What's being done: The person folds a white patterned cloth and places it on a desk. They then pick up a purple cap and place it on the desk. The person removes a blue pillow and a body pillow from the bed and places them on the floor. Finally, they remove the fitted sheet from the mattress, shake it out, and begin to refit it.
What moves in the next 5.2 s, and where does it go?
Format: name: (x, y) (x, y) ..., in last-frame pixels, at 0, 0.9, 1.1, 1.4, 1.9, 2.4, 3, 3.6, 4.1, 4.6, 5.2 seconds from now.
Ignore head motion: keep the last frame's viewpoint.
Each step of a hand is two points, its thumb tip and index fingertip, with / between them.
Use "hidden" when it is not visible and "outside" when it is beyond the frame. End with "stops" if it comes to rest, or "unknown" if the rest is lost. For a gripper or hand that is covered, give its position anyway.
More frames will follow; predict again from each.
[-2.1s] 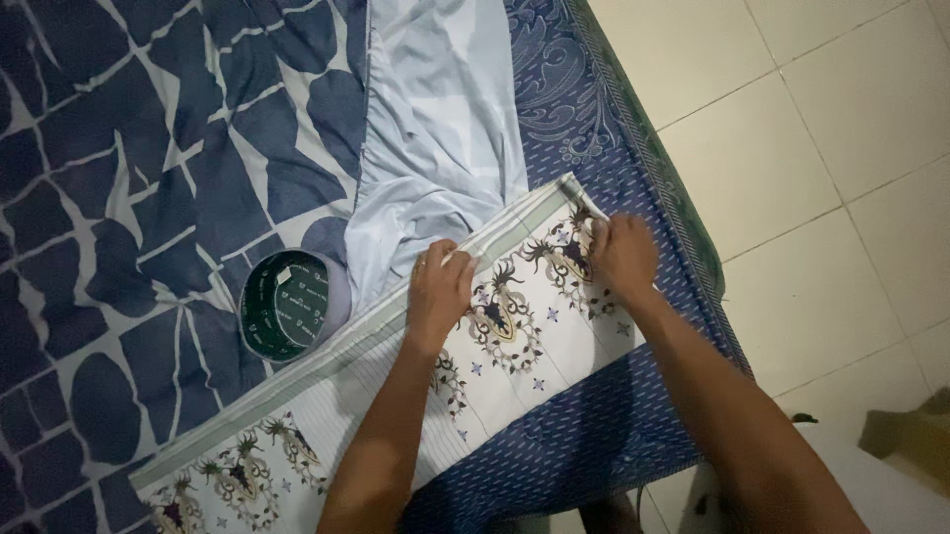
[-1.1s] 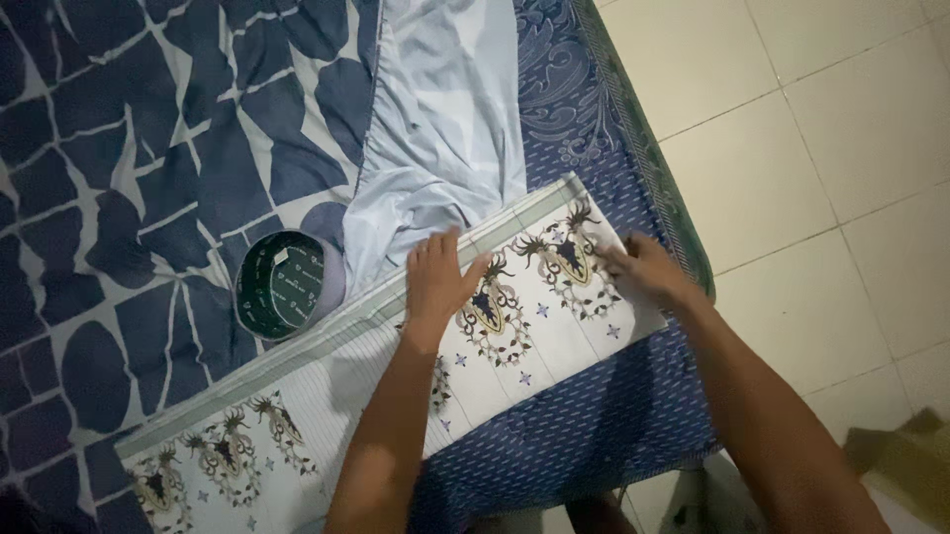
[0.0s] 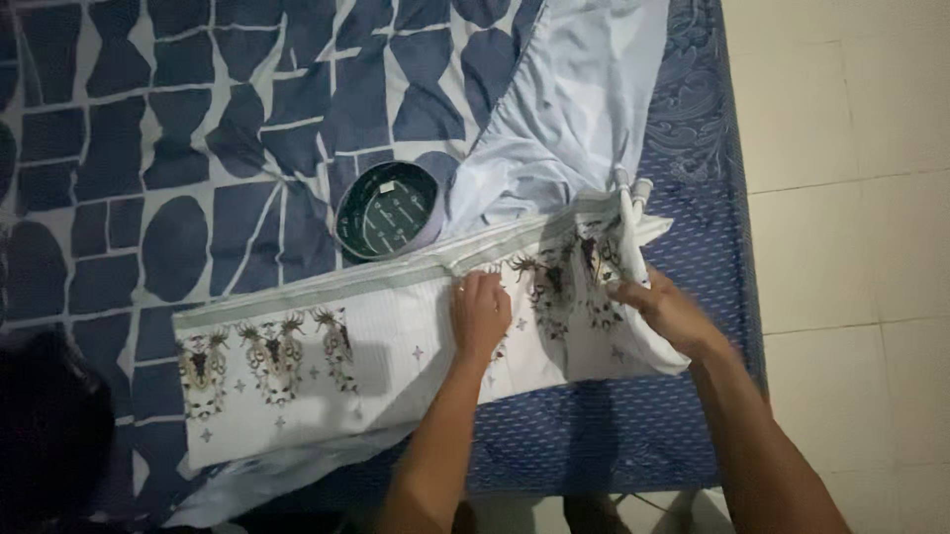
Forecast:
white patterned cloth: (419, 334) (347, 353) (314, 358) (329, 357) (305, 359) (310, 359) (305, 362) (300, 362) (469, 305) (551, 271) (564, 313)
left hand: (501, 290)/(495, 272) (355, 318)/(355, 323) (277, 334)/(278, 323) (260, 355)/(261, 359) (224, 357)/(238, 359) (208, 383)/(202, 383) (192, 339)/(189, 331) (199, 361)/(198, 354) (339, 317)/(330, 308) (426, 305)/(412, 306) (448, 349)/(425, 362)
right hand: (611, 291)/(603, 270) (346, 408)/(346, 354) (265, 438)/(273, 386) (336, 379)/(342, 337) (296, 374)/(297, 335) (318, 359)/(331, 316) (353, 305)/(367, 263) (378, 318)/(393, 301) (604, 263)/(617, 254) (648, 306)/(669, 299) (687, 343)/(716, 357)

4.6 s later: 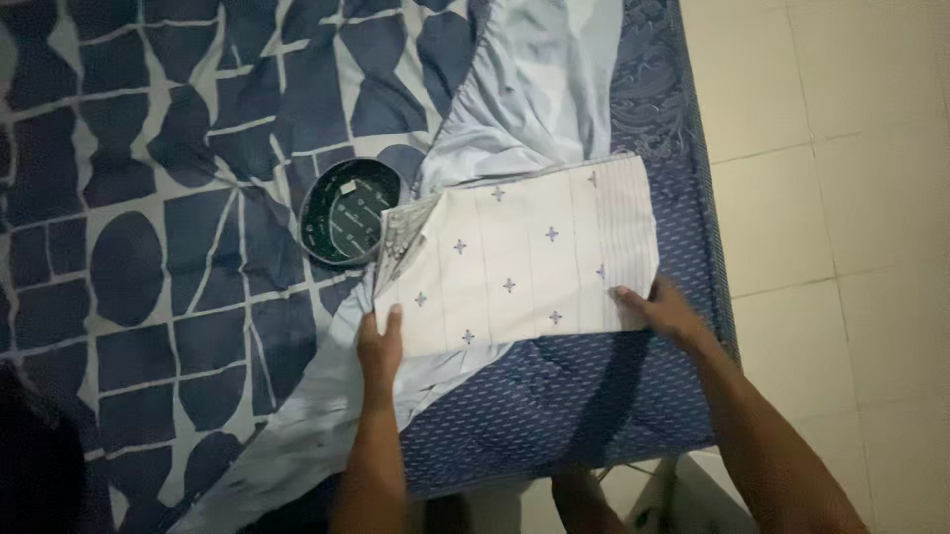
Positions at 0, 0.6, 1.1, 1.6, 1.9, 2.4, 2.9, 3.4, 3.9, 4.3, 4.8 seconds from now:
white patterned cloth: (520, 263) (537, 302) (539, 301) (544, 298) (556, 297) (586, 290) (585, 288) (584, 282) (630, 288) (632, 286) (637, 278)
left hand: (397, 307)/(384, 309) (424, 349)/(402, 364) (424, 308)/(385, 299) (412, 275)/(409, 272) (431, 266)/(424, 275) (541, 232)/(532, 240) (560, 230)/(534, 233) (497, 254)/(473, 251) (655, 220)/(623, 188) (644, 214)/(633, 194) (616, 212)/(578, 203)
right hand: (616, 290)/(635, 280) (655, 321)/(684, 331) (570, 323)/(576, 315) (405, 385)/(443, 329) (452, 354)/(463, 336) (544, 331)/(564, 322) (552, 340)/(574, 311) (514, 354)/(527, 325) (660, 331)/(653, 315) (664, 317)/(671, 324) (675, 282)/(690, 260)

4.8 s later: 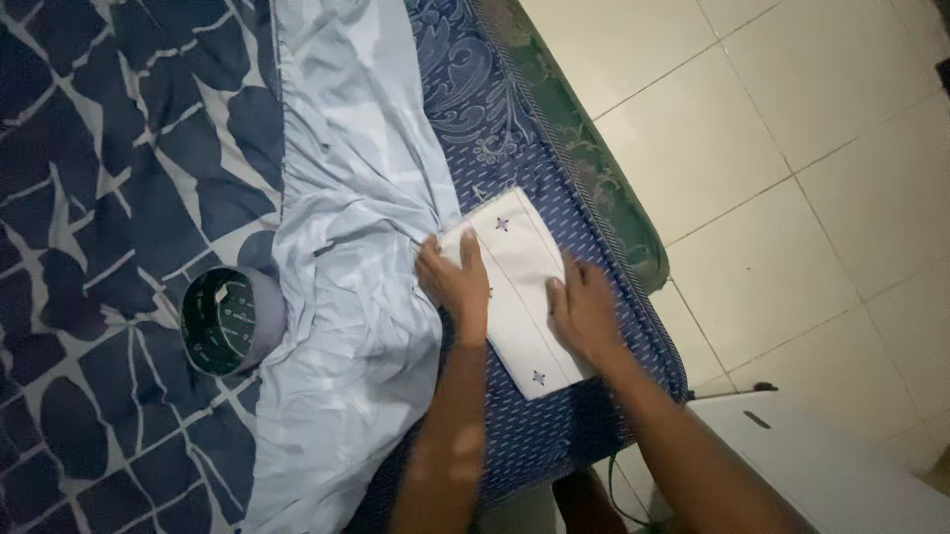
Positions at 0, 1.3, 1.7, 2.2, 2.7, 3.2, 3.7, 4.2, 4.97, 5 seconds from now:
white patterned cloth: (515, 292) (516, 309) (545, 339) (788, 463) outside hidden hidden hidden hidden hidden
left hand: (470, 234)/(432, 236) (479, 319)/(488, 321) (493, 333)/(505, 315) (681, 523)/(697, 414) outside unknown
right hand: (554, 284)/(567, 253) (534, 286)/(543, 291) (567, 322)/(567, 300) outside/(924, 307) unknown

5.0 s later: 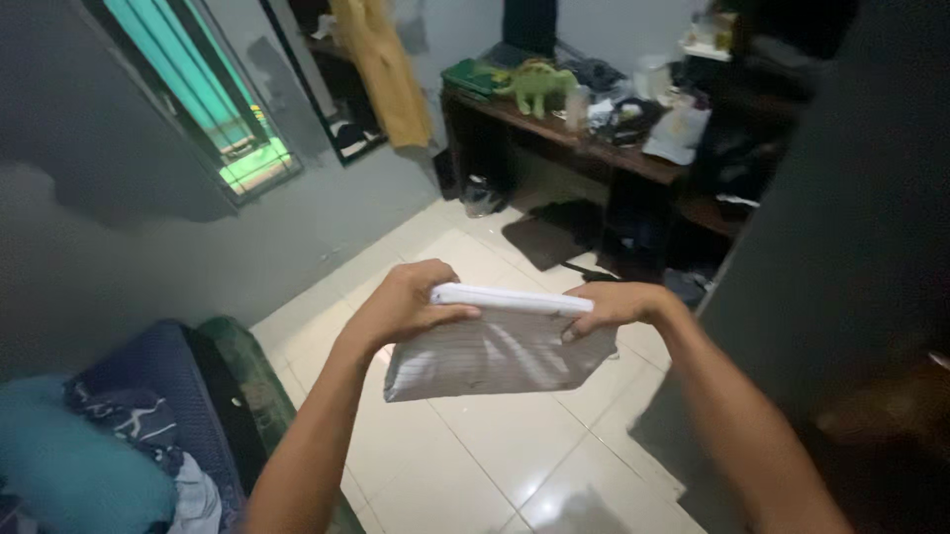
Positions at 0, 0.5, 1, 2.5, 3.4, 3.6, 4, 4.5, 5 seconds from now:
white patterned cloth: (499, 341) (448, 234) (416, 155) (446, 41) (478, 49) (481, 53) (481, 71) stops
left hand: (474, 313)/(455, 288) (393, 203)/(386, 215) (364, 125)/(368, 136) (424, 8)/(427, 11) (465, 22)/(468, 26) (471, 28)/(473, 31) (476, 48)/(480, 53) (477, 59)/(479, 65) (474, 57)/(472, 65)
right hand: (569, 342)/(553, 316) (509, 191)/(507, 176) (448, 118)/(457, 112) (482, 25)/(486, 29) (510, 37)/(515, 42) (513, 42)/(517, 48) (511, 59)/(516, 66) (513, 80)/(519, 87) (510, 65)/(517, 77)

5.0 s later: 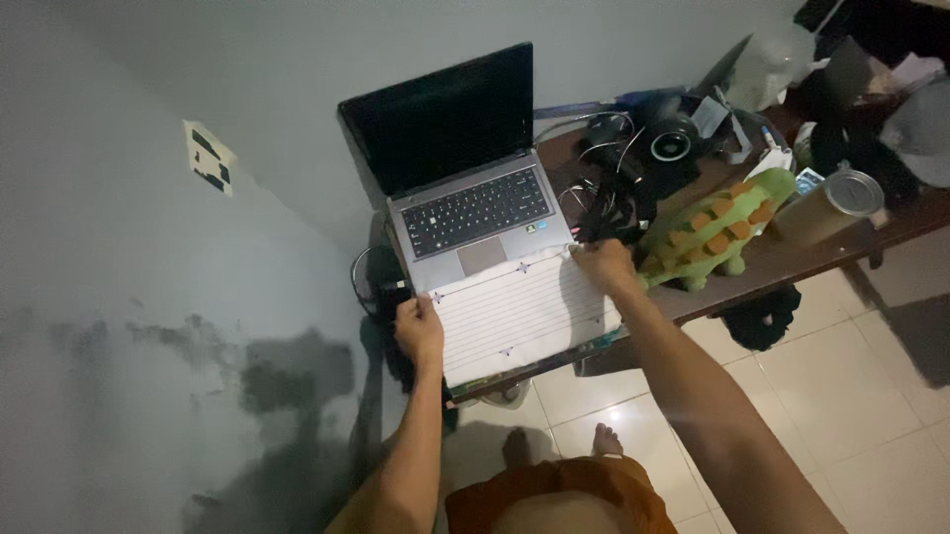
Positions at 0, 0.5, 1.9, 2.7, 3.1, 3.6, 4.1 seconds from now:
left hand: (424, 292)/(421, 303) (426, 291)/(431, 293) (427, 301)/(427, 300) (432, 303)/(425, 302) (495, 301)/(480, 277) (498, 302)/(470, 276) (495, 302)/(462, 277)
right hand: (571, 248)/(589, 250) (572, 237)/(579, 252) (574, 266)/(595, 255) (585, 276)/(600, 285) (540, 286)/(547, 251) (538, 286)/(553, 250) (535, 284)/(570, 248)

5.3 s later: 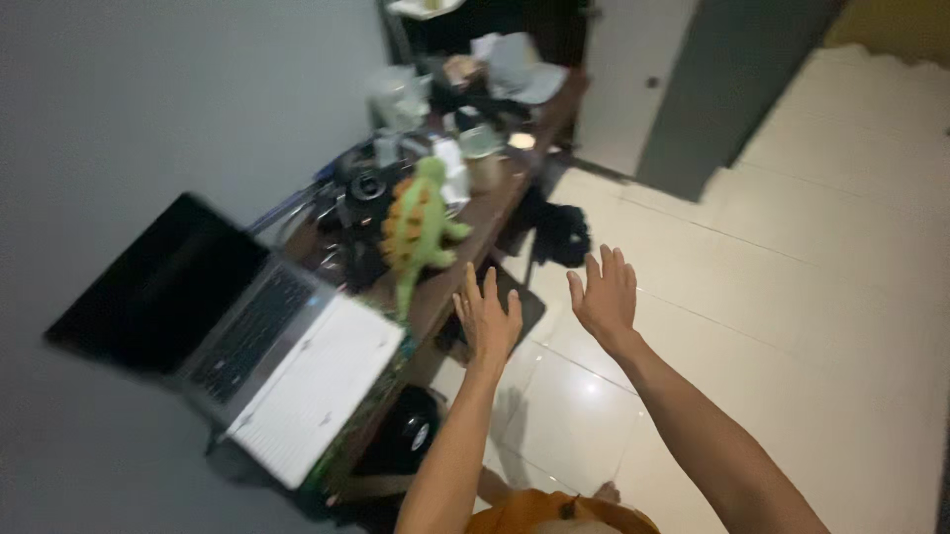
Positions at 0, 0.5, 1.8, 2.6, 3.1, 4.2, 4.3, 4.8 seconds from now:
left hand: (512, 292)/(487, 268) (821, 322)/(810, 287) outside outside outside outside outside outside
right hand: (570, 276)/(588, 255) (889, 332)/(920, 329) outside outside outside outside outside outside

